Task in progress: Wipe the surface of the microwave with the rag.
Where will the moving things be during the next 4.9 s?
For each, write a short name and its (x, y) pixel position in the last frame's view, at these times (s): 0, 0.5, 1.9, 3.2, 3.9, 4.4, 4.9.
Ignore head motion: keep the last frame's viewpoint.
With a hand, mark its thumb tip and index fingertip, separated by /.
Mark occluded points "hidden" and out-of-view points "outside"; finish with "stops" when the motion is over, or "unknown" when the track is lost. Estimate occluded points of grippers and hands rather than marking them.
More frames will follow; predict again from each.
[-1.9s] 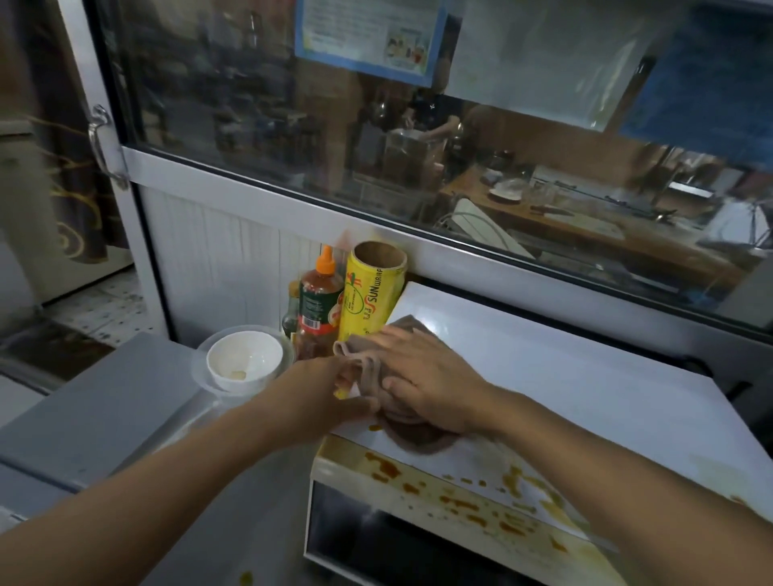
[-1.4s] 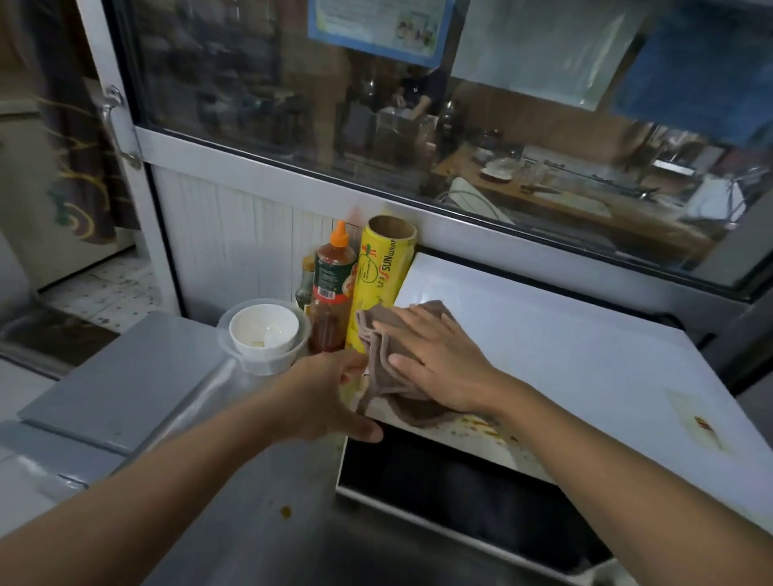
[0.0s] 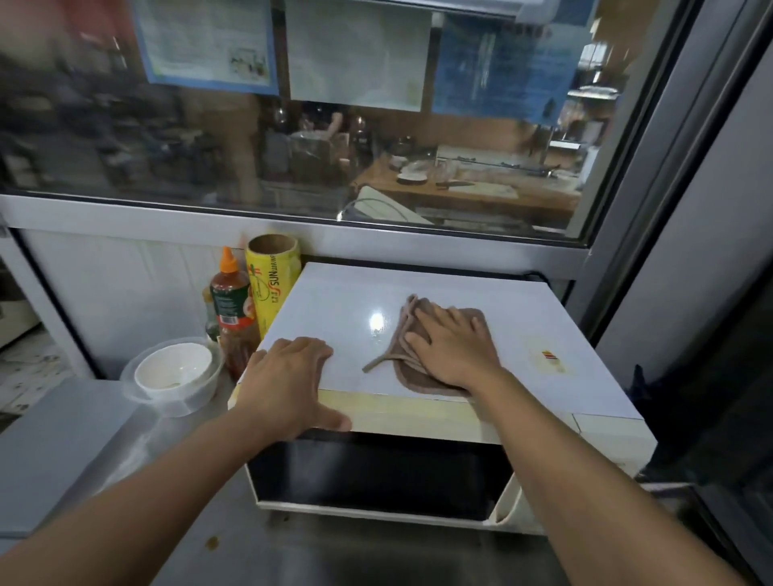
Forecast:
brown rag: (437, 348) (443, 337) (546, 400) (542, 318) (539, 312) (511, 290) (487, 276)
left hand: (355, 421)/(333, 339) (355, 419)/(326, 334) (505, 382)/(482, 376) (502, 318)/(510, 308) (460, 298)/(458, 279) (458, 299)/(455, 279) (405, 298)/(397, 278)
right hand: (409, 331)/(414, 304) (414, 323)/(411, 300) (588, 392)/(610, 392) (571, 342)/(577, 335) (546, 326)/(533, 301) (523, 305)/(499, 283) (497, 287)/(481, 267)

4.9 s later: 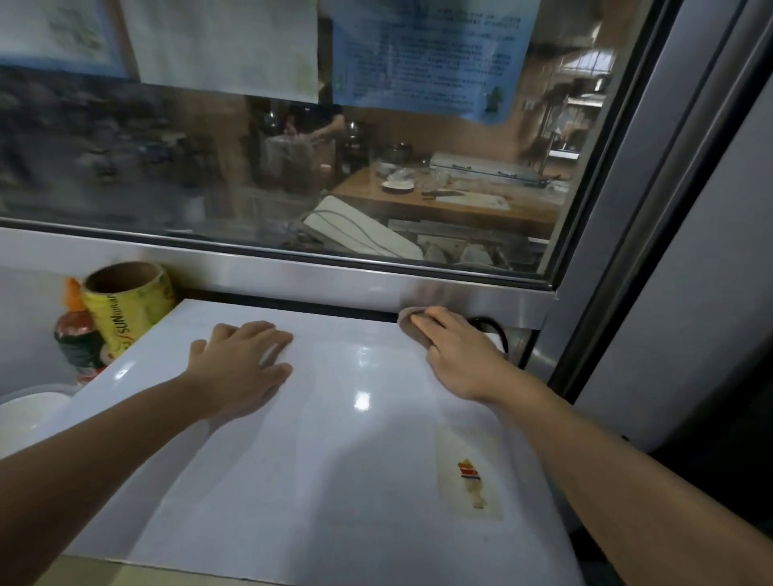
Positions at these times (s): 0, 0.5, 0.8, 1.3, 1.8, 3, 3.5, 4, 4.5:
brown rag: (417, 324) (371, 337) (295, 316) (256, 307) (207, 303) (138, 336) (62, 424) (119, 478) (235, 512)
left hand: (292, 358)/(293, 326) (207, 371)/(215, 339) (195, 375)/(205, 341) (141, 388)/(150, 351) (110, 405)/(117, 360) (45, 459)/(55, 423) (5, 498)/(2, 427) (29, 471)/(72, 418) (144, 499)/(173, 463)
right hand: (428, 340)/(411, 311) (390, 361)/(359, 329) (309, 333)/(288, 302) (273, 322)/(252, 295) (224, 312)/(205, 289) (165, 345)/(129, 323) (112, 445)/(45, 410) (169, 518)/(117, 455) (286, 538)/(217, 486)

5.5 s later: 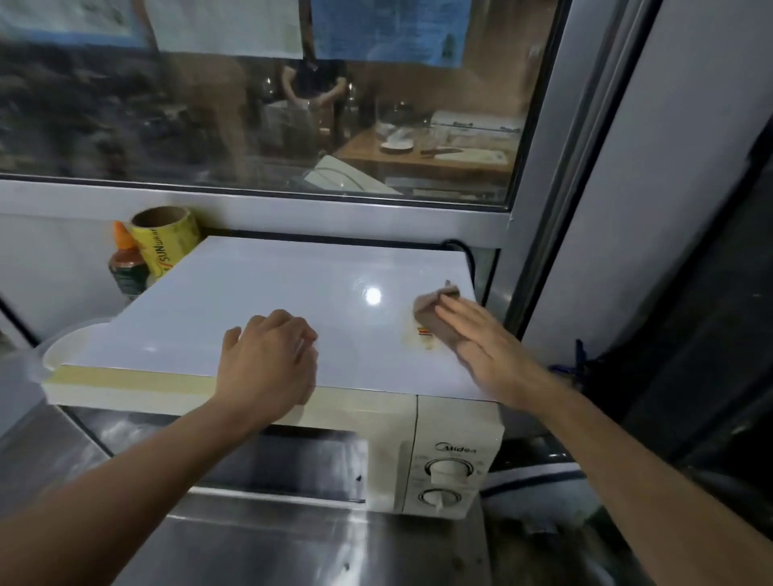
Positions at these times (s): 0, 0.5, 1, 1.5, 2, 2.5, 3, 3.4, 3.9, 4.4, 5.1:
brown rag: (435, 313) (440, 310) (440, 410) (448, 404) (271, 387) (228, 379) (232, 382) (131, 376) (85, 371) (120, 369) (392, 399)
left hand: (305, 337)/(312, 332) (297, 376)/(309, 356) (268, 374)/(281, 350) (235, 378)/(262, 353) (155, 375)/(178, 353) (103, 366)/(128, 347) (68, 378)/(80, 351) (28, 393)/(40, 340) outside/(6, 360) (58, 408)/(73, 345) (292, 406)/(310, 366)
right hand: (457, 334)/(433, 299) (452, 328)/(440, 295) (436, 452)/(431, 357) (446, 447)/(445, 359) (270, 428)/(274, 349) (217, 416)/(226, 336) (223, 415)/(233, 336) (119, 407)/(125, 328) (107, 413)/(88, 365) (120, 402)/(122, 339) (395, 430)/(394, 366)

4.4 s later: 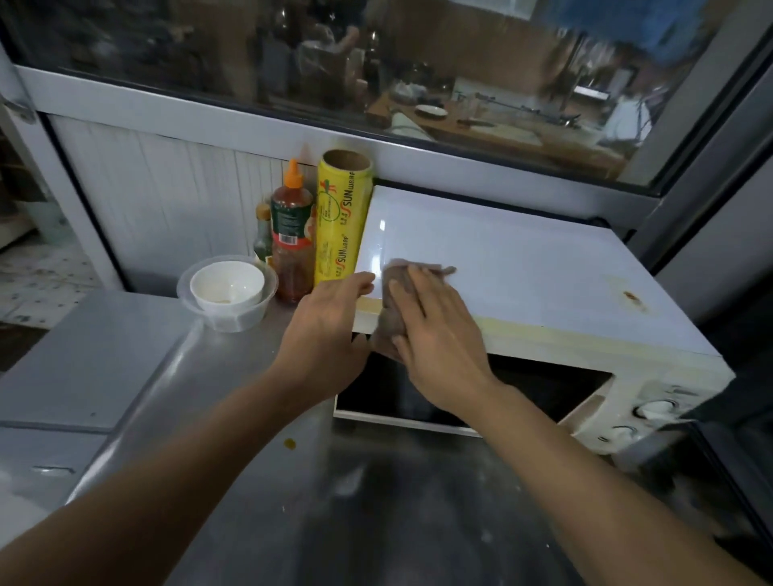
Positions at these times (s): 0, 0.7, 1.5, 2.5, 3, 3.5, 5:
brown rag: (396, 304) (634, 348) (706, 380) (604, 417) (612, 407) (541, 456) (703, 401)
left hand: (365, 334)/(370, 277) (577, 347)/(580, 315) (563, 356)/(576, 332) (563, 351)/(571, 334) stops
right hand: (398, 334)/(397, 277) (636, 373)/(638, 321) (689, 402)/(731, 367) (574, 425)/(617, 411) (589, 410)/(613, 409) (555, 452)/(555, 456) (701, 404)/(721, 399)

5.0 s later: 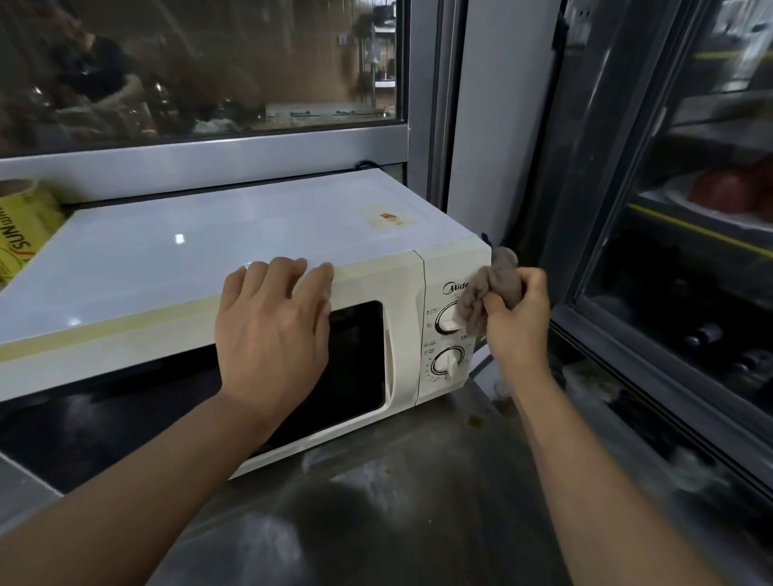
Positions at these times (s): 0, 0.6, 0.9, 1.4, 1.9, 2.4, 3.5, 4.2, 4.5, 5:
brown rag: (489, 288) (451, 345) (463, 345) (446, 346) (441, 378) (433, 403) (411, 414) (457, 420) (471, 414) (425, 425)
right hand: (490, 291)/(500, 278) (430, 356)/(440, 351) (452, 349)/(468, 333) (436, 359)/(438, 346) (427, 389)/(439, 373) (435, 407)/(439, 398) (414, 410)/(420, 408) (460, 421)/(458, 416) (477, 421)/(468, 396) (441, 431)/(437, 428)

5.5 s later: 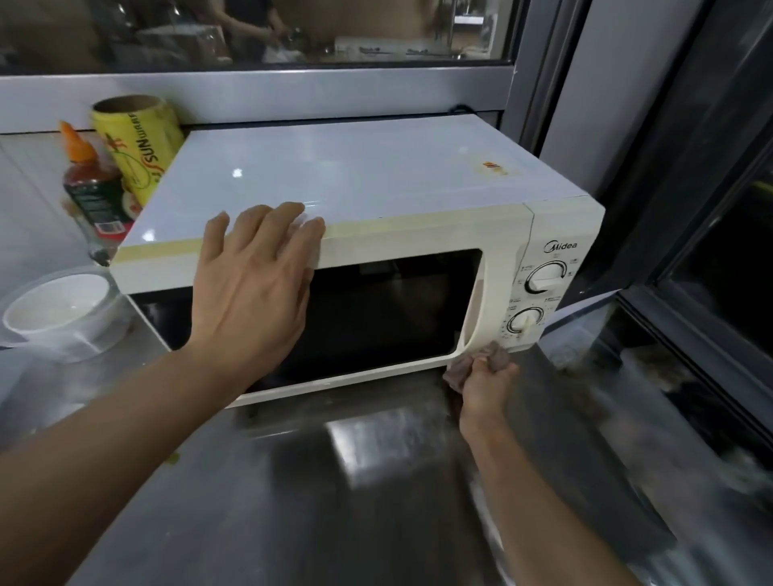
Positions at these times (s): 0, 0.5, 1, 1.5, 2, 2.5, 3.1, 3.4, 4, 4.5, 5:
brown rag: (475, 365) (428, 369) (414, 371) (418, 373) (268, 406) (326, 390) (231, 404) (208, 360) (256, 387) (239, 305) (301, 369)
left hand: (297, 261)/(306, 220) (292, 257)/(304, 225) (294, 258)/(306, 225) (189, 245)/(204, 219) (138, 280)/(164, 241) (144, 281)/(167, 244) (98, 277)/(160, 236) (78, 283)/(154, 231) (100, 296)/(152, 234) (162, 263)/(202, 230) (180, 270)/(221, 242)
right hand: (475, 355)/(481, 347) (429, 361)/(423, 359) (419, 362)/(416, 359) (419, 370)/(412, 360) (278, 394)/(279, 392) (329, 388)/(326, 378) (229, 398)/(236, 398) (187, 357)/(213, 350) (221, 407)/(252, 392) (203, 315)/(237, 307) (283, 377)/(299, 366)

